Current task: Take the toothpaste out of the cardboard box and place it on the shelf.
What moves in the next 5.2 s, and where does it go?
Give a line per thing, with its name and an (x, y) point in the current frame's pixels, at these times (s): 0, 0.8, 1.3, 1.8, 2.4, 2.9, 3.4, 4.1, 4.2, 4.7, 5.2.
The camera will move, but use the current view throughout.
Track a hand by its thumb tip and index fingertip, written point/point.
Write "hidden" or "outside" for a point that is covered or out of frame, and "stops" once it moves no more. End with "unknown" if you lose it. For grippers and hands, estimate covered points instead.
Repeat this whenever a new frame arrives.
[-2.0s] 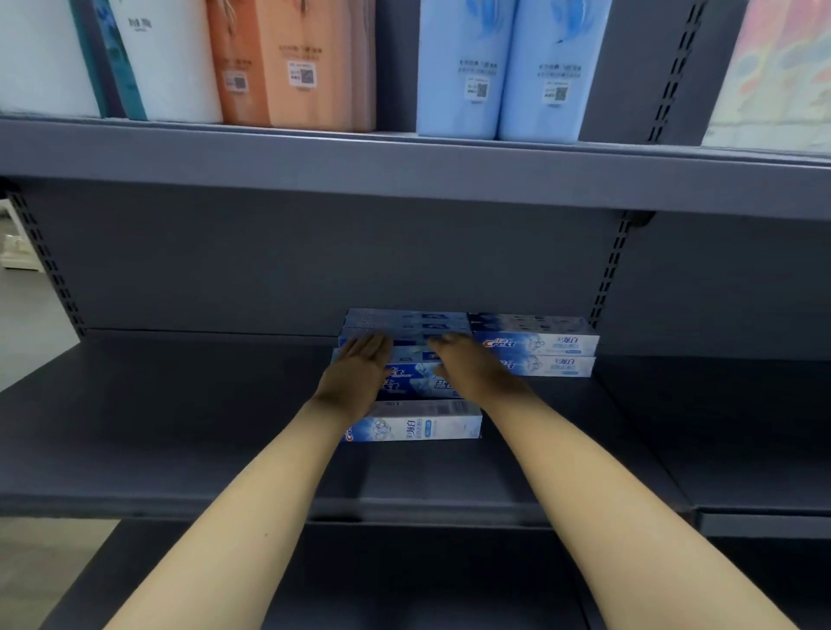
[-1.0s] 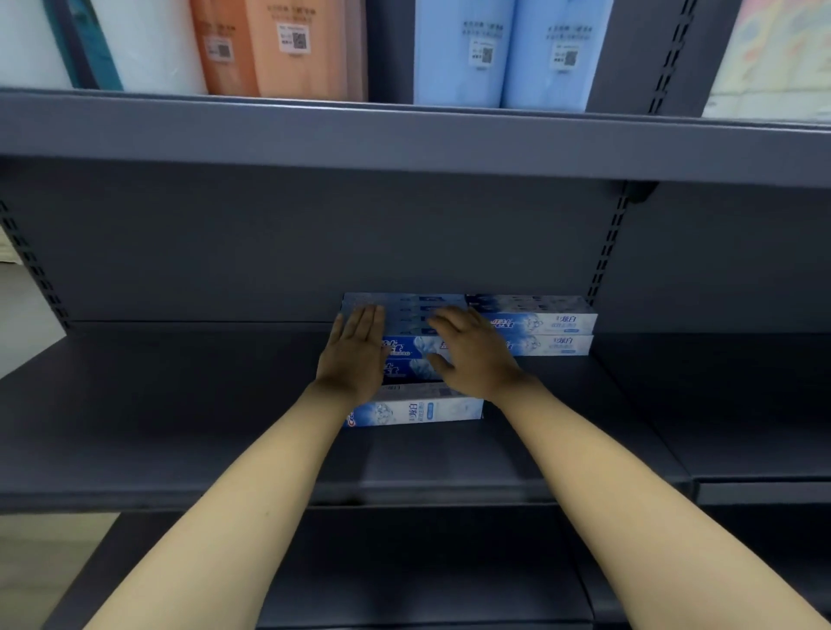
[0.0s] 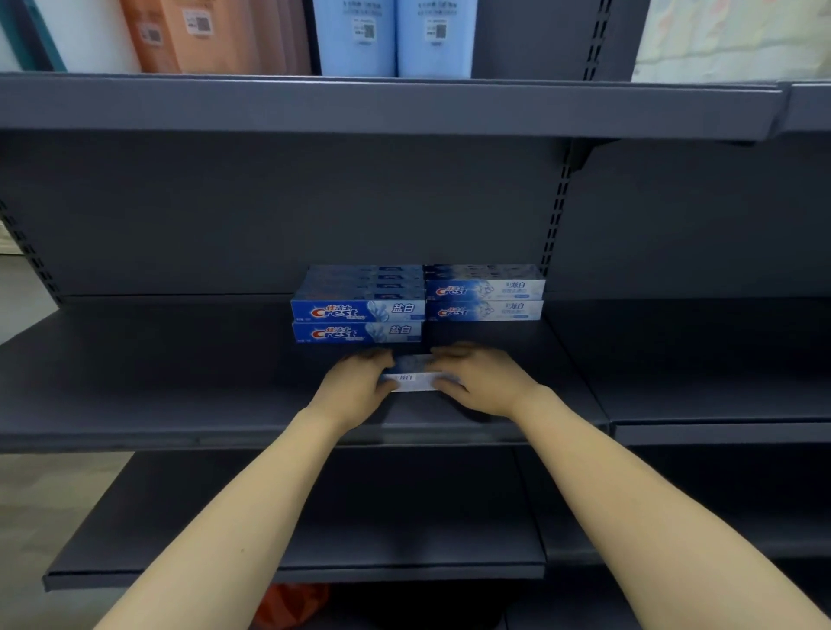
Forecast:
white and blue toothpaste box: (410, 374) (420, 373) (476, 366) (490, 350) (483, 324) (479, 319) (486, 322) (486, 322) (486, 322) hidden hidden
left hand: (396, 376)/(393, 360) (384, 380)/(376, 352) (460, 366)/(450, 348) (484, 353)/(465, 323) (478, 326)/(455, 302) (472, 325)/(454, 294) (492, 375)/(479, 348) (422, 596)/(424, 557) outside/(413, 598) outside outside
right hand: (432, 377)/(418, 358) (451, 369)/(463, 358) (511, 361)/(510, 342) (546, 400)/(544, 369) (530, 324)/(515, 305) (524, 323)/(515, 307) (515, 346)/(513, 329) (471, 570)/(468, 538) (470, 615)/(468, 581) outside outside

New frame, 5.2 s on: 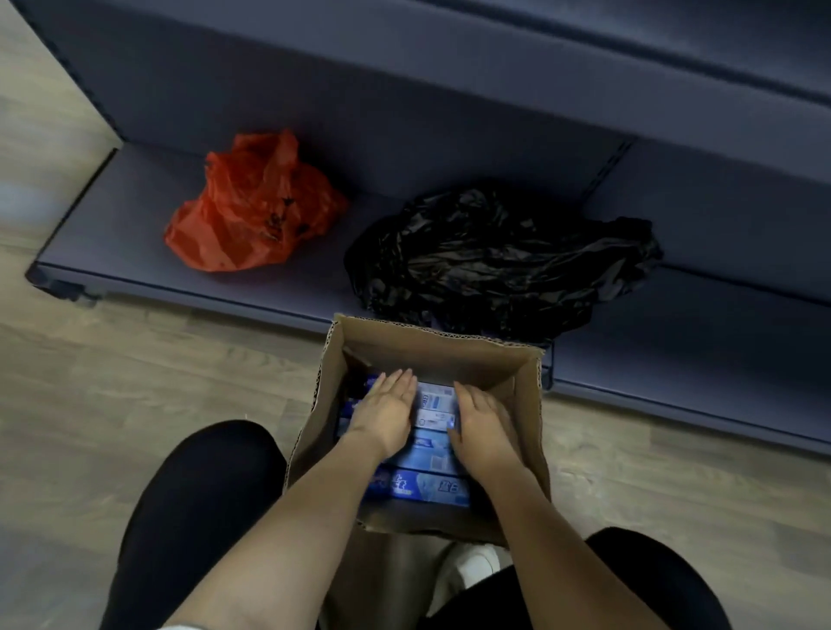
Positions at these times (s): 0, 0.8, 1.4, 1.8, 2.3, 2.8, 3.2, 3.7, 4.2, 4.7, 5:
white and blue toothpaste box: (426, 420) (426, 420) (426, 420) (421, 421) (416, 422) (418, 423) (419, 418) (413, 329) hidden hidden hidden
blue Crest toothpaste box: (423, 440) (423, 440) (423, 440) (423, 440) (420, 441) (421, 442) (425, 451) (500, 521) hidden hidden hidden
left hand: (403, 407)/(413, 364) (393, 407)/(386, 367) (384, 436)/(367, 381) (390, 430)/(369, 390) (391, 430)/(375, 397) (393, 425)/(379, 397) (395, 427)/(391, 397) (342, 403)/(385, 329) unknown
right hand: (453, 418)/(457, 372) (457, 442)/(457, 413) (435, 473)/(459, 418) (433, 480)/(459, 421) (428, 486)/(453, 425) (432, 491)/(452, 437) (421, 475)/(433, 449) (542, 478)/(508, 413) unknown

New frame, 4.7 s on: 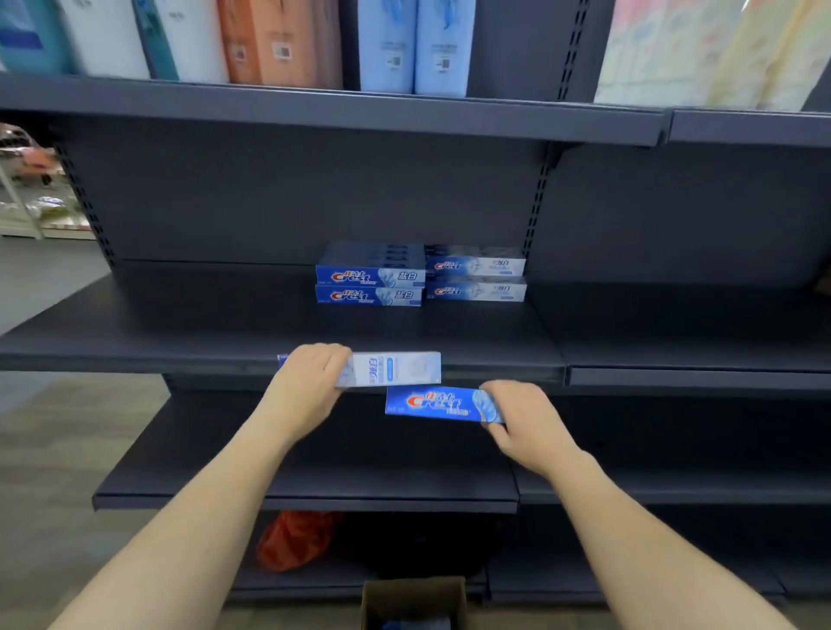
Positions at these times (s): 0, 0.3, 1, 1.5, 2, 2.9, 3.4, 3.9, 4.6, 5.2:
white and blue toothpaste box: (361, 369) (372, 315) (377, 294) (375, 295) (369, 292) (369, 292) (364, 295) (392, 299) (396, 299) (400, 301)
blue Crest toothpaste box: (452, 404) (467, 345) (433, 325) (431, 324) (450, 327) (374, 287) (339, 285) (372, 296) (366, 301) (364, 301)
left hand: (327, 393)/(340, 363) (339, 357)/(340, 323) (365, 316)/(361, 290) (369, 310)/(369, 289) (435, 322)/(432, 300) (357, 290)/(357, 266) (323, 283)/(325, 263) (359, 294)/(360, 276) (355, 300)/(354, 292) (405, 316)/(406, 311)
right hand: (486, 417)/(485, 405) (495, 355)/(494, 333) (454, 333)/(451, 306) (453, 310)/(451, 320) (470, 283)/(457, 310) (426, 295)/(434, 277) (374, 317)/(377, 296) (417, 327)/(415, 303) (417, 331)/(421, 309) (422, 313)/(421, 305)

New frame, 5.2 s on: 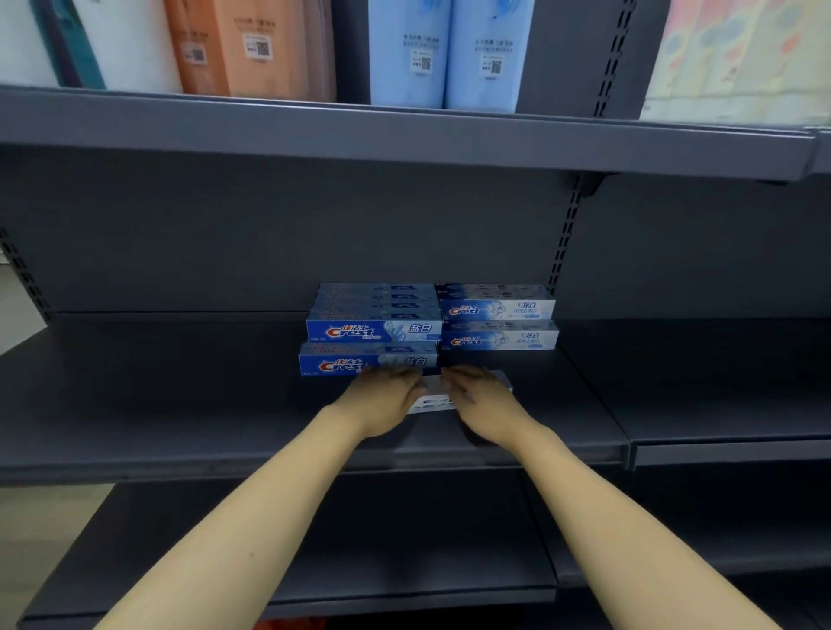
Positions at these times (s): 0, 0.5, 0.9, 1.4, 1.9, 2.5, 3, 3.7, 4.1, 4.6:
white and blue toothpaste box: (434, 394) (454, 405) (453, 401) (450, 407) (458, 404) (525, 341) (512, 327) (501, 321) stops
left hand: (424, 385)/(422, 374) (429, 410)/(429, 362) (417, 403)/(419, 359) (404, 405)/(400, 386) (431, 401)/(431, 362) (476, 386)/(491, 349) (461, 363)/(480, 332) (460, 357)/(473, 328) (491, 339)/(484, 295) (462, 401)/(450, 383)
right hand: (445, 380)/(440, 365) (481, 386)/(482, 367) (484, 398)/(481, 363) (506, 398)/(497, 384) (480, 401)/(482, 371) (561, 384)/(568, 344) (548, 358)/(539, 326) (528, 356)/(528, 320) (528, 355)/(533, 311) (488, 385)/(480, 364)

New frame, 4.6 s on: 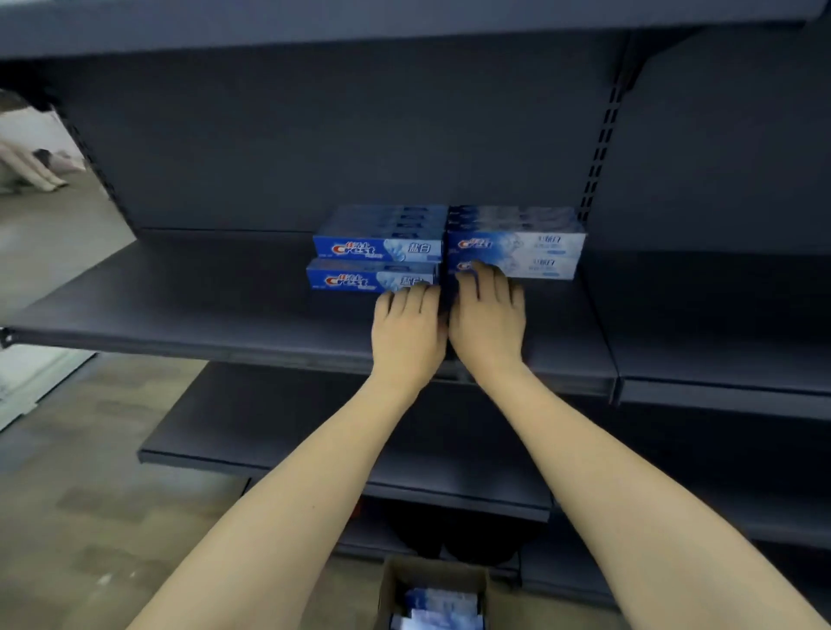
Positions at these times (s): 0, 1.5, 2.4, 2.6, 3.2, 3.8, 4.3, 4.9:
blue Crest toothpaste box: hidden (435, 627) outside outside (428, 597) (376, 527) (329, 443) (336, 317)
blue Crest toothpaste box: hidden outside outside outside outside (420, 577) (406, 485) (448, 381)
left hand: (435, 317)/(430, 300) (414, 619)/(421, 590) (415, 629)/(421, 616) (418, 623)/(422, 619) (412, 602)/(418, 582) (334, 586)/(351, 539) (268, 497)/(293, 459) (291, 332)/(315, 286)
right hand: (462, 303)/(464, 284) (449, 616)/(446, 583) outside outside (452, 629)/(451, 622) outside/(433, 584) (455, 562)/(431, 486) (507, 400)/(489, 381)

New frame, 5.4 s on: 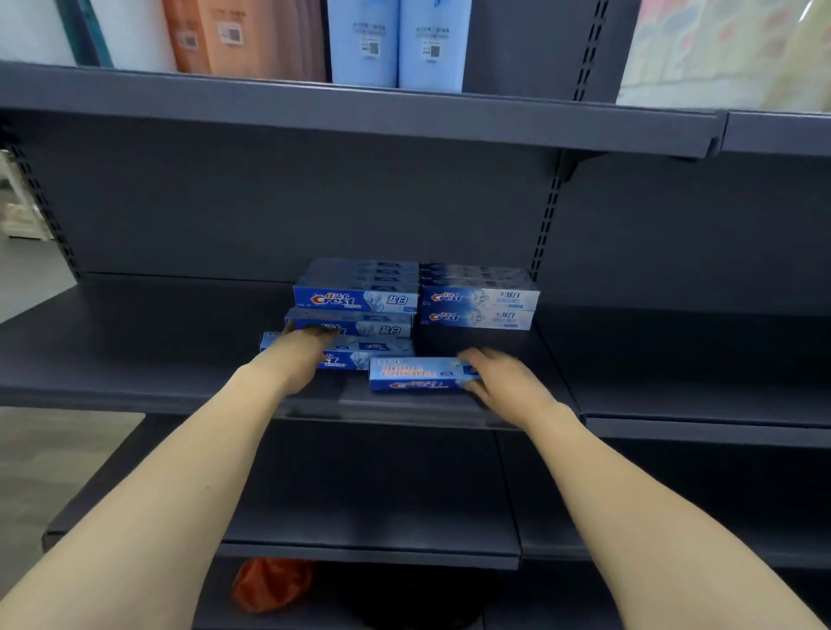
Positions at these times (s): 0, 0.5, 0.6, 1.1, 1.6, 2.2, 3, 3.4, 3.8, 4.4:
blue Crest toothpaste box: (438, 373) (435, 372) (437, 371) (429, 370) (334, 332) (328, 333) (338, 321) (339, 312) (341, 311) (342, 303)
left hand: (313, 348)/(337, 318) (326, 353)/(338, 319) (331, 352)/(338, 314) (294, 365)/(298, 332) (285, 365)/(269, 293) (285, 395)/(293, 337) (290, 369)/(302, 319) (305, 347)/(313, 298) (328, 329)/(319, 278) (334, 330)/(323, 276)
right hand: (462, 379)/(459, 354) (453, 366)/(457, 336) (452, 342)/(460, 328) (459, 373)/(453, 345) (370, 333)/(368, 304) (359, 329)/(351, 301) (389, 339)/(364, 296) (392, 332)/(368, 288) (403, 338)/(377, 302) (394, 316)/(380, 290)

